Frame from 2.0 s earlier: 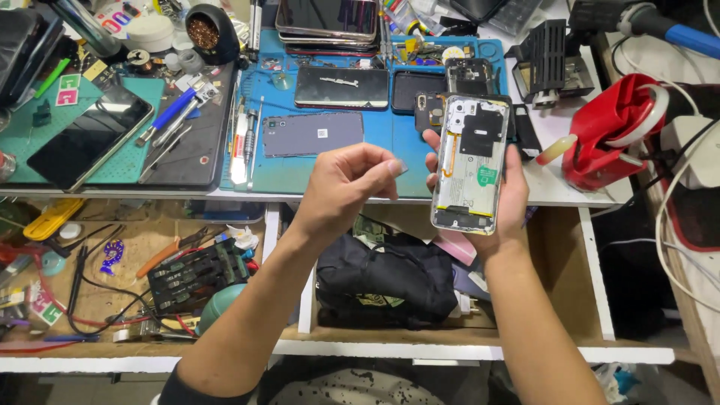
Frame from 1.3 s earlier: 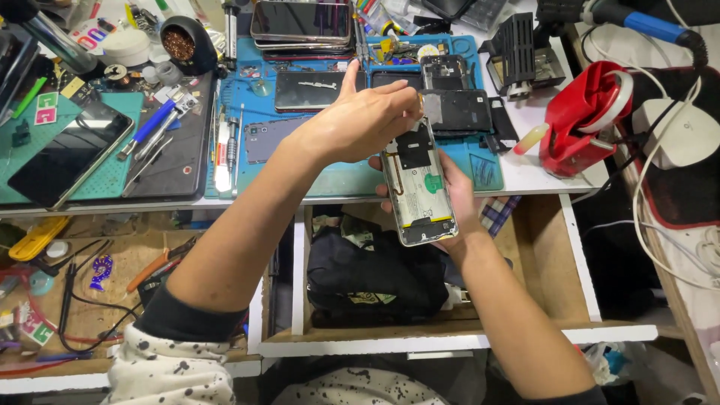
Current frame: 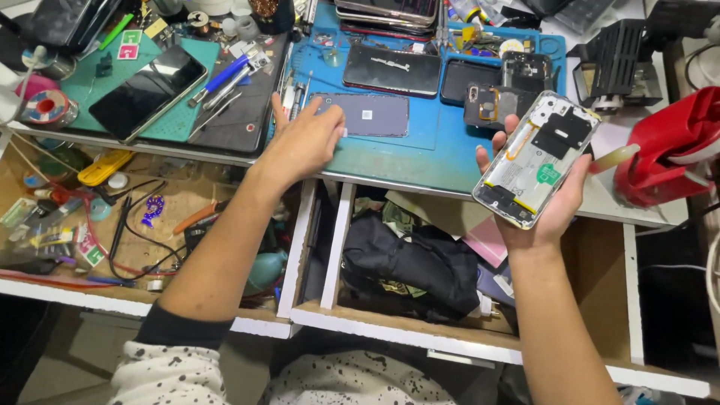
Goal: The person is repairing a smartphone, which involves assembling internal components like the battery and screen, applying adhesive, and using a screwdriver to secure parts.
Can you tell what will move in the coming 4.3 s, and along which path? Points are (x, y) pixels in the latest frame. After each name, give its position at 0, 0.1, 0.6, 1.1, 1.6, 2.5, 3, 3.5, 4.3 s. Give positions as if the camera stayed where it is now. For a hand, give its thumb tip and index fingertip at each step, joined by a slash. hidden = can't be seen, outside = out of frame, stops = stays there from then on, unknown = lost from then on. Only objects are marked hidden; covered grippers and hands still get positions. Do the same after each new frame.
silver smartphone with back cover removed: (536, 160) (535, 160) (534, 160) (529, 161) (534, 136) (533, 159) (526, 174) (446, 205) (430, 203)
small thin plastic pry card: hidden hidden hidden hidden hidden (468, 185) (399, 193) (357, 173) hidden
left hand: (339, 127)/(336, 141) (357, 136)/(353, 145) (380, 117)/(376, 124) (502, 256)/(503, 251) (506, 193)/(507, 194) (466, 180)/(469, 183) (397, 195)/(400, 203) (350, 175)/(348, 171) (367, 233)/(364, 233)
right hand: (588, 153)/(535, 114) (587, 151)/(534, 114) (588, 153)/(534, 115) (584, 157)/(539, 121) (540, 151)/(565, 125) (524, 205)/(497, 128) (517, 213)/(468, 156) (432, 250)/(418, 189) (436, 223)/(435, 160)

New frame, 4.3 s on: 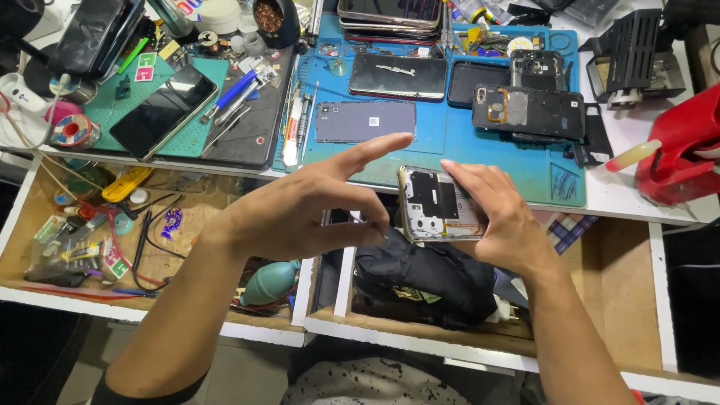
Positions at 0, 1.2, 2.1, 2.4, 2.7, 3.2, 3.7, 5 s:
silver smartphone with back cover removed: (443, 205) (492, 157) (517, 161) (518, 162) (514, 157) (496, 152) (503, 140) (498, 143)
small thin plastic pry card: hidden (443, 169) (458, 189) (460, 193) (443, 182) (422, 161) (412, 134) (414, 143)
left hand: (379, 239)/(377, 239) (439, 171)/(443, 171) (452, 189)/(454, 200) (453, 189)/(452, 202) (433, 182)/(438, 191) (417, 159)/(410, 151) (409, 162)/(396, 120) (411, 138)/(408, 129)
right hand: (450, 225)/(446, 162) (577, 167)/(518, 128) (540, 162)/(531, 125) (541, 167)/(534, 122) (542, 166)/(556, 119) (525, 164)/(554, 118) (532, 158)/(573, 120) (527, 156)/(582, 117)

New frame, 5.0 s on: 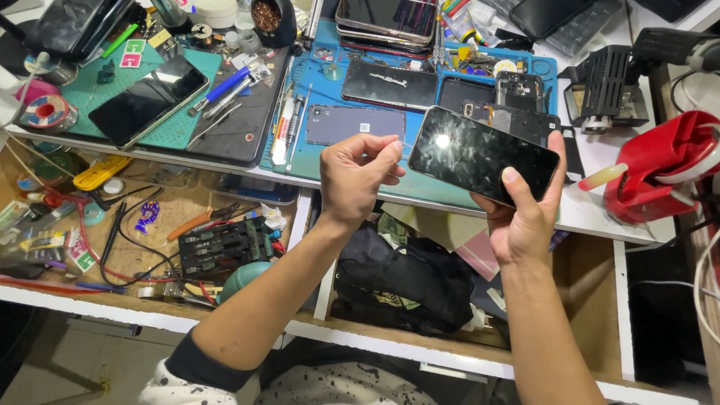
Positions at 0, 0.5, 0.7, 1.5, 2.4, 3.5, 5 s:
silver smartphone with back cover removed: (483, 158) (483, 158) (478, 160) (502, 152) (502, 148) (397, 163) (474, 188)
black smartphone in dark case: (548, 12) (548, 12) (548, 12) (548, 12) (548, 12) (548, 12) outside
left hand: (402, 146)/(398, 137) (406, 161)/(412, 144) (400, 166)/(405, 143) (464, 177)/(445, 151) (471, 160)/(455, 122) (391, 169)/(403, 154) (559, 43)/outside
right hand: (508, 171)/(560, 139) (507, 172)/(561, 143) (503, 172)/(555, 143) (530, 179)/(556, 141) (523, 175)/(546, 141) (447, 228)/(523, 158) (481, 214)/(454, 227)

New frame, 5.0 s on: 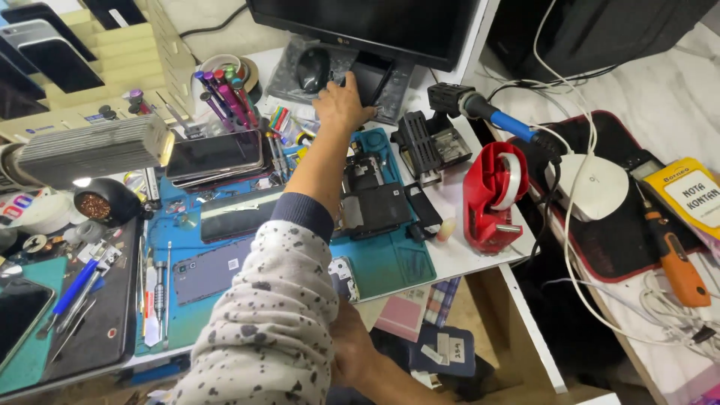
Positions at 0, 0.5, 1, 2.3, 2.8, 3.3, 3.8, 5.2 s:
silver smartphone with back cover removed: (341, 283) (284, 298) stops
black smartphone in dark case: (369, 77) (314, 165) (245, 326) (227, 345) (231, 339) (249, 352) (231, 332) (242, 348)
left hand: (378, 111)/(348, 76) (330, 210)/(300, 150) (298, 347)/(259, 282) (271, 340)/(258, 302) (235, 329)/(250, 278) (263, 328)/(274, 284) (268, 372)/(244, 279) (271, 384)/(259, 282)
right hand: (320, 343)/(315, 353) (364, 280)/(370, 222) (312, 294)/(293, 265) (322, 335)/(291, 283) (324, 315)/(295, 271) (374, 267)/(352, 244) (326, 336)/(304, 262) (322, 316)/(305, 280)

